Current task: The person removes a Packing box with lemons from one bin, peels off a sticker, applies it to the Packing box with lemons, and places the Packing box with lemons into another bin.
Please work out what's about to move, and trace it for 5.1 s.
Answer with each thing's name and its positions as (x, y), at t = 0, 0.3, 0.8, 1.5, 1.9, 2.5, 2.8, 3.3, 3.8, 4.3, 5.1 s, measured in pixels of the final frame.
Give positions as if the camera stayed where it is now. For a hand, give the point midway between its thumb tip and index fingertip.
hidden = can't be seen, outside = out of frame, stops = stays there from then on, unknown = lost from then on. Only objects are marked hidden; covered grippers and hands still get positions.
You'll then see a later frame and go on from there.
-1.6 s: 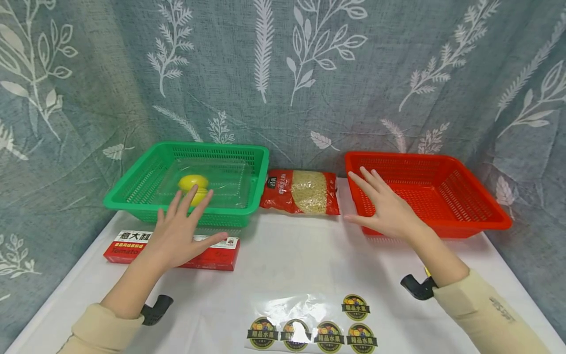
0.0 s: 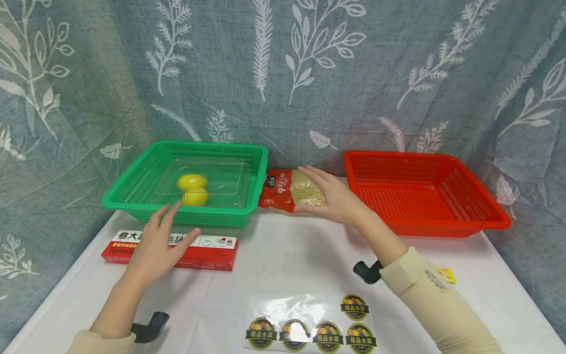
left hand: (181, 214) (173, 218) (171, 222) (166, 213) (169, 212) (171, 205) stops
right hand: (286, 188) (275, 190) (259, 189) (239, 185) (234, 186) (227, 189) (227, 190) (224, 190) (216, 189) (204, 188) (214, 180)

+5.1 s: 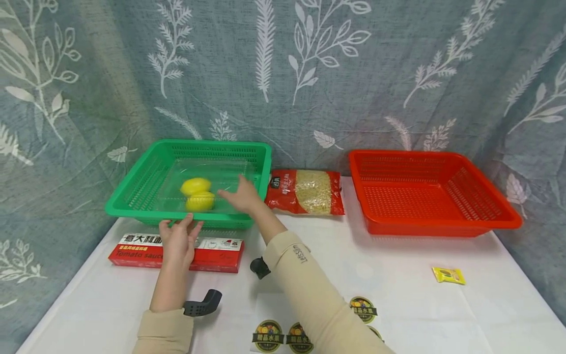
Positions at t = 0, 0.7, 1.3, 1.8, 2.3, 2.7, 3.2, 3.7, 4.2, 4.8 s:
clear plastic box with lemons: (204, 185) (200, 185) (198, 187) (199, 188) (198, 186) (198, 183) (198, 182) (204, 176) (217, 173) (244, 177)
right hand: (221, 182) (220, 181) (217, 180) (220, 181) (222, 179) (224, 176) (228, 173) (237, 165) (258, 158) (286, 163)

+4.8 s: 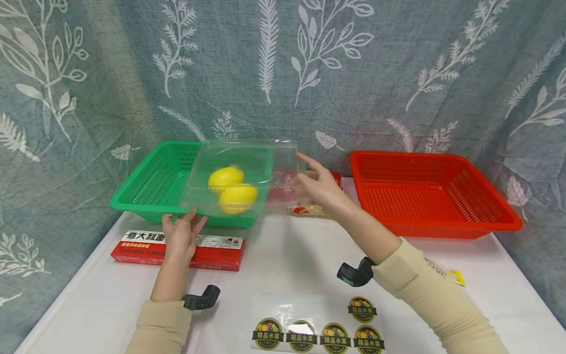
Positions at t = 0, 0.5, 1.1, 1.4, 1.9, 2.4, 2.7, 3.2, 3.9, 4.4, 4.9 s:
clear plastic box with lemons: (243, 178) (271, 182) (297, 196) (304, 206) (310, 222) (313, 236) (312, 239) (311, 242) (309, 245) stops
right hand: (286, 165) (313, 172) (338, 190) (346, 201) (355, 218) (357, 230) (354, 235) (351, 239) (347, 242) (345, 244) (343, 244)

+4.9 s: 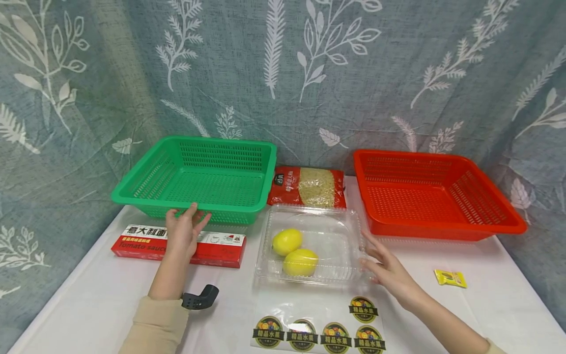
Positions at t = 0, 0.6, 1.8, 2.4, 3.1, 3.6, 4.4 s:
left hand: (182, 202) (187, 212) (236, 256) (282, 306) (322, 321) stops
right hand: (348, 242) (358, 249) (357, 284) (351, 296) (347, 301) (347, 301) (350, 294)

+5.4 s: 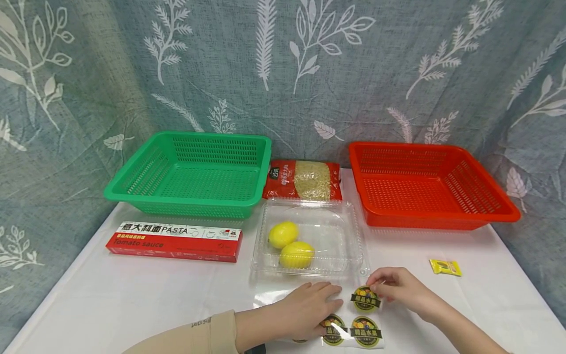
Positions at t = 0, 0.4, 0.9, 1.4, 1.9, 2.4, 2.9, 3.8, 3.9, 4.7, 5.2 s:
round black and gold fruit sticker: (365, 300) (364, 301) (357, 299) (351, 296) (341, 280) (331, 266) (323, 246) (312, 225) stops
left hand: (322, 313) (323, 304) (330, 291) (326, 288) (317, 275) (308, 263) (300, 245) (291, 224) stops
right hand: (354, 284) (353, 285) (348, 283) (343, 280) (337, 275) (332, 263) (326, 245) (313, 223) stops

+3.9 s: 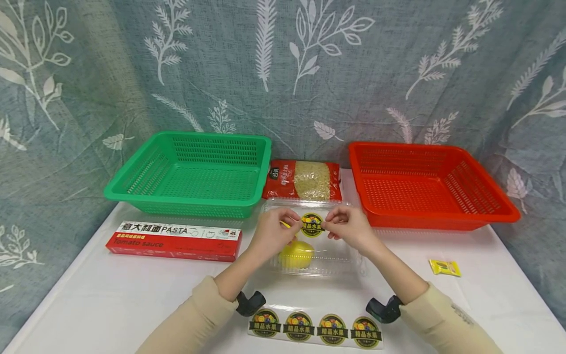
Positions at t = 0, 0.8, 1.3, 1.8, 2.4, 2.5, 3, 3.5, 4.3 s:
left hand: (290, 223) (289, 223) (288, 224) (290, 223) (286, 223) (284, 222) (275, 221) (262, 223) (257, 223)
right hand: (312, 223) (309, 224) (309, 224) (307, 223) (308, 223) (308, 222) (314, 219) (325, 220) (345, 221)

